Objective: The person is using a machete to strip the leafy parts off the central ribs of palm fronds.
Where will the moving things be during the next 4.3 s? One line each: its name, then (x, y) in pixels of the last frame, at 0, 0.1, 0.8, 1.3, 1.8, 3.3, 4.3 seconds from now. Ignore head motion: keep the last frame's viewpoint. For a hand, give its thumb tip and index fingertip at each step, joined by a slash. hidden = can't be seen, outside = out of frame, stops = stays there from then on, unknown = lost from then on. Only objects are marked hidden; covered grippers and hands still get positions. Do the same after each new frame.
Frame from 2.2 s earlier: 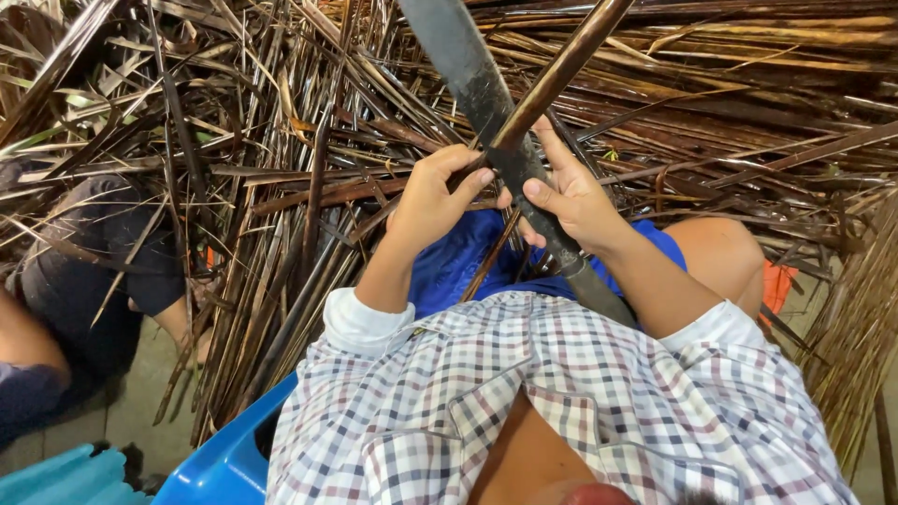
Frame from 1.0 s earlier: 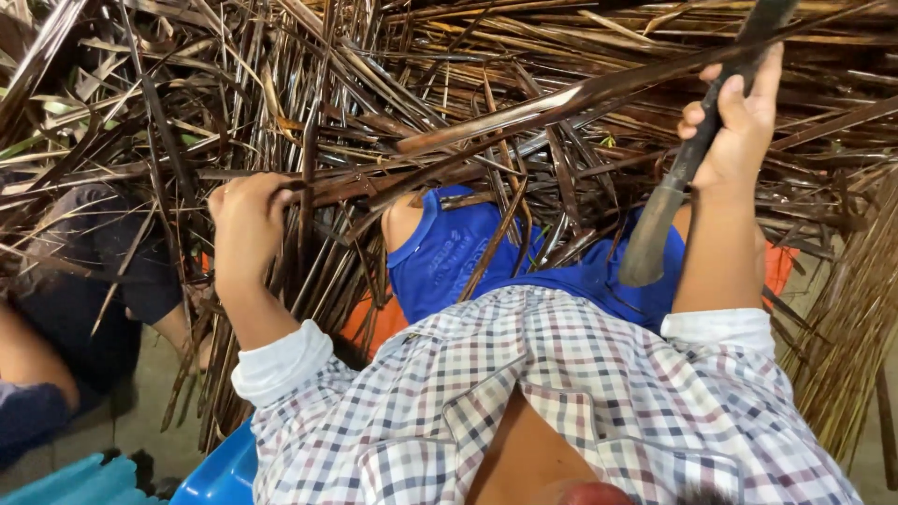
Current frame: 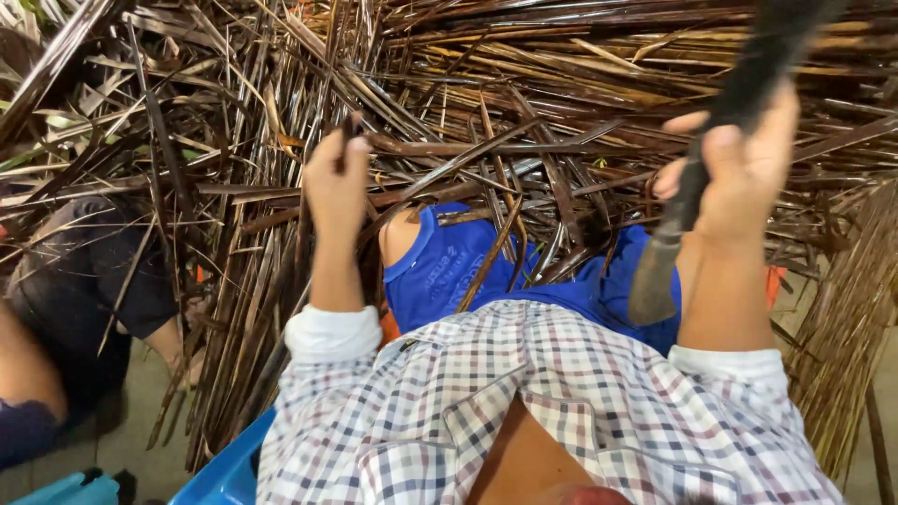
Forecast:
dark steel machete: (744, 91) (635, 97) (458, 152) (546, 129) (612, 115) (716, 104) (759, 105)
brown palm leaflet with central rib: (351, 126) (403, 109) (461, 126) (509, 140) (549, 101) (455, 161) (414, 182)
left hand: (357, 145)/(362, 123) (407, 134)/(408, 104) (458, 174)/(464, 182) (422, 194)/(441, 169) (384, 194)/(403, 176) (167, 267)/(180, 250) (119, 317)/(116, 307)
right hand: (713, 128)/(754, 86) (626, 158)/(687, 68) (508, 220)/(495, 133) (559, 183)/(571, 88) (618, 152)/(644, 60) (721, 126)/(760, 42) (763, 120)/(821, 45)

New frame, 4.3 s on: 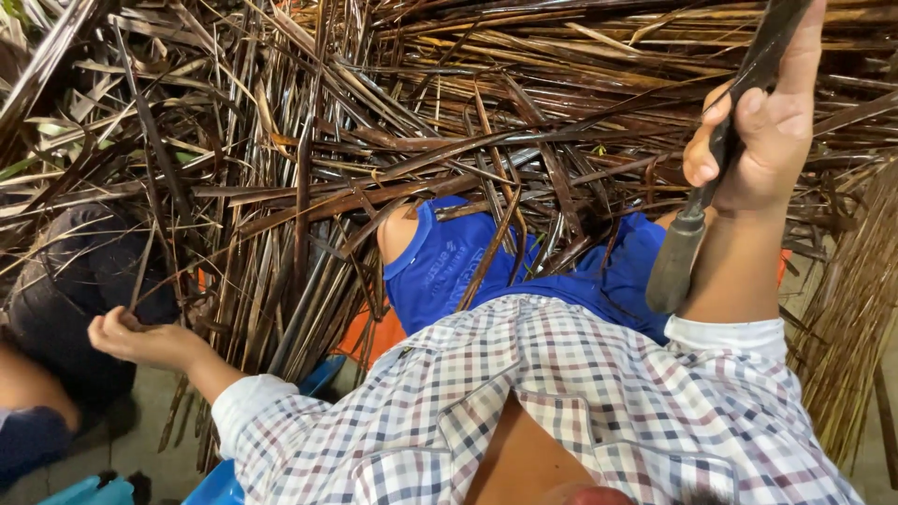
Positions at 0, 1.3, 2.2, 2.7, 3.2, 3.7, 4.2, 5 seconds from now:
dark steel machete: (751, 81) (543, 129) (635, 92) (499, 141) (543, 117) (481, 143) (513, 136) (460, 180)
brown palm leaflet with central rib: (407, 175) (496, 163) (520, 91) (571, 78) (548, 117) (523, 86) (494, 135) (488, 134)
left hand: (118, 322)/(114, 311) (497, 183)/(493, 153) (445, 145)/(451, 140) (475, 163)/(490, 153) (444, 173)/(453, 170) (435, 174)/(448, 173) (436, 182)/(450, 183) (427, 188)/(442, 191)
right hand: (755, 97)/(814, 15) (543, 162)/(533, 154) (618, 142)/(667, 65) (525, 206)/(520, 133) (565, 178)/(550, 155) (529, 215)/(517, 197) (542, 197)/(522, 177) (500, 235)/(477, 218)

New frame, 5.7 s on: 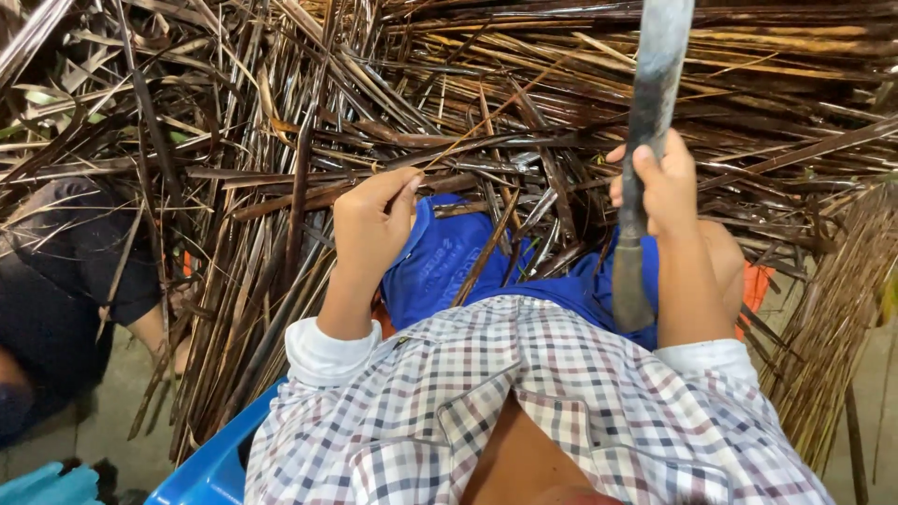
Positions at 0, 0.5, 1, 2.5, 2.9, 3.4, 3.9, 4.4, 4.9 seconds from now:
dark steel machete: (647, 123) (572, 217) (572, 217) (572, 217) (572, 217) (572, 217) (572, 217) (572, 217) (579, 226)
brown palm leaflet with central rib: hidden hidden hidden hidden hidden hidden (783, 155) (536, 74) (753, 238)
left hand: (417, 182)/(424, 176) (443, 187)/(444, 185) (463, 191)/(461, 198) (435, 207)/(441, 206) (435, 204)/(440, 204) (435, 209)/(441, 209) (481, 201)/(480, 186) (488, 217)/(484, 191) (516, 350)/(509, 328)
right hand: (635, 150)/(635, 138) (604, 176)/(603, 136) (769, 277)/(771, 253) (714, 6)/outside (703, 29)/(696, 20) unknown

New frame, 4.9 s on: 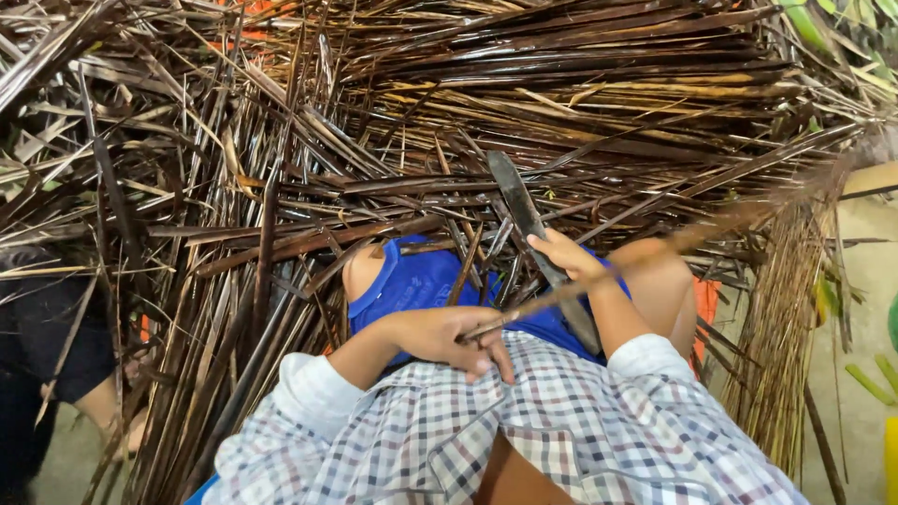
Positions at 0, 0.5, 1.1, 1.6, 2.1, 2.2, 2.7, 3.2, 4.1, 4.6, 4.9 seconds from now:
dark steel machete: (543, 252) (542, 250) (540, 242) (527, 186) (439, 195) (443, 197) (444, 195) (447, 195) (448, 201) stops
brown palm leaflet with central rib: (688, 236) (704, 203) (467, 103) (446, 101) (505, 110) (504, 119) (516, 124) (629, 134) (537, 133) (587, 136) (518, 133)
left hand: (494, 362)/(485, 342) (513, 371)/(523, 346) (423, 220)/(430, 212) (431, 203)/(447, 197) (441, 215)/(456, 211) (440, 218)/(454, 213) (449, 230)/(458, 234) (443, 231)/(457, 210) (465, 223)/(470, 223) (462, 223)/(467, 224) (464, 225)/(463, 229)
right hand: (522, 231)/(539, 227) (542, 220)/(565, 203) (535, 239)/(528, 227) (540, 244)/(537, 207) (474, 259)/(469, 186) (476, 258)/(467, 188) (483, 255)/(476, 192) (486, 249)/(476, 200) (487, 263)/(477, 203) (483, 258)/(470, 211) (477, 258)/(471, 199)

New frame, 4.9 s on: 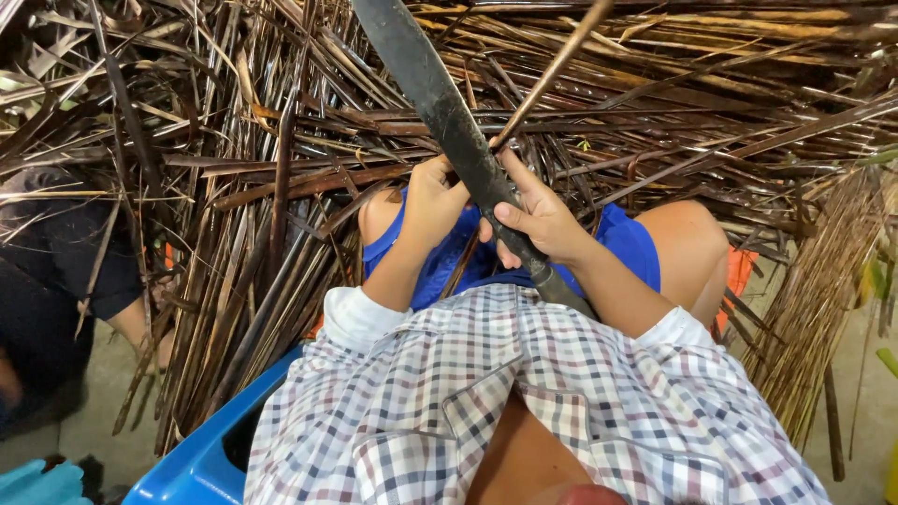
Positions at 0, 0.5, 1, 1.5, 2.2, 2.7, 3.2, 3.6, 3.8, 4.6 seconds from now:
dark steel machete: (464, 147) (461, 150) (460, 147) (456, 148) (469, 146) (458, 145) (484, 138) (499, 132) (538, 122) (628, 95)
brown palm leaflet with central rib: (557, 65) (569, 65) (561, 67) (570, 68) (522, 61) (538, 59) (559, 61) (586, 62) (592, 72) (599, 104)
left hand: (485, 172)/(483, 176) (486, 170)/(478, 168) (465, 188)/(465, 185) (460, 188)/(466, 184) (465, 171)/(466, 164) (460, 182)/(468, 179) (477, 185)/(477, 167) (466, 198)/(468, 181) (442, 211)/(448, 196) (363, 213)/(367, 199)
right hand: (496, 209)/(495, 142) (491, 210)/(493, 144) (492, 209)/(497, 143) (489, 208)/(495, 141) (500, 212)/(505, 140) (498, 211)/(493, 146) (511, 197)/(512, 133) (518, 186)/(521, 118) (544, 166)/(554, 104) (618, 121)/(645, 79)

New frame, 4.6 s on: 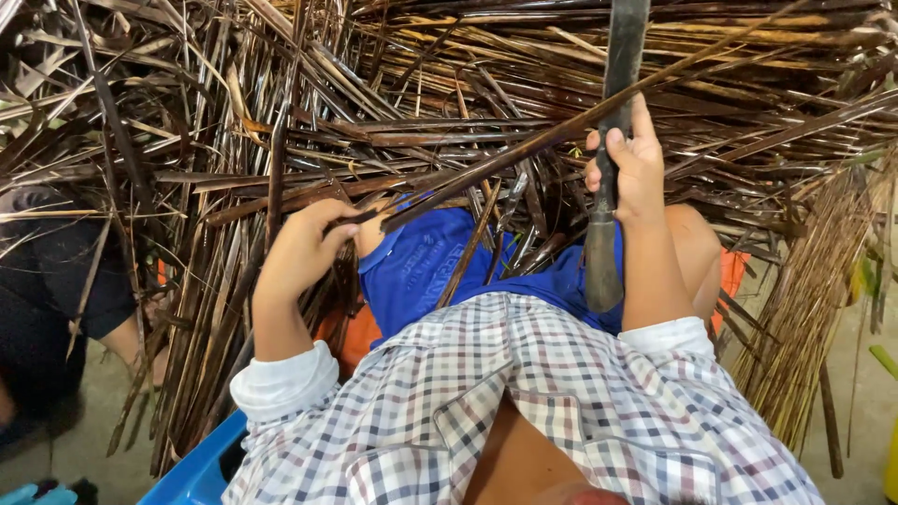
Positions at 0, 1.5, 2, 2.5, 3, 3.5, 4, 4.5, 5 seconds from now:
dark steel machete: (617, 105) (612, 111) (645, 101) (737, 100) (764, 99) (451, 144) (457, 141) (522, 132) (564, 119)
brown palm leaflet with central rib: (589, 115) (558, 120) (557, 127) (541, 154) (281, 138) (525, 52) (584, 69) (591, 93) (598, 95)
left hand: (359, 228)/(362, 213) (192, 209)/(209, 198) (165, 233)/(177, 222) (108, 273)/(114, 262) (296, 181)/(290, 170) (476, 175)/(466, 166) (473, 201)/(477, 184) (424, 220)/(432, 210) (376, 226)/(386, 212)
right hand: (609, 131)/(633, 89) (609, 125)/(613, 92) (640, 121)/(657, 78) (722, 113)/(762, 74) (736, 133)/(769, 117) (509, 221)/(518, 134) (510, 220)/(502, 141) (545, 200)/(553, 117) (574, 183)/(595, 99)

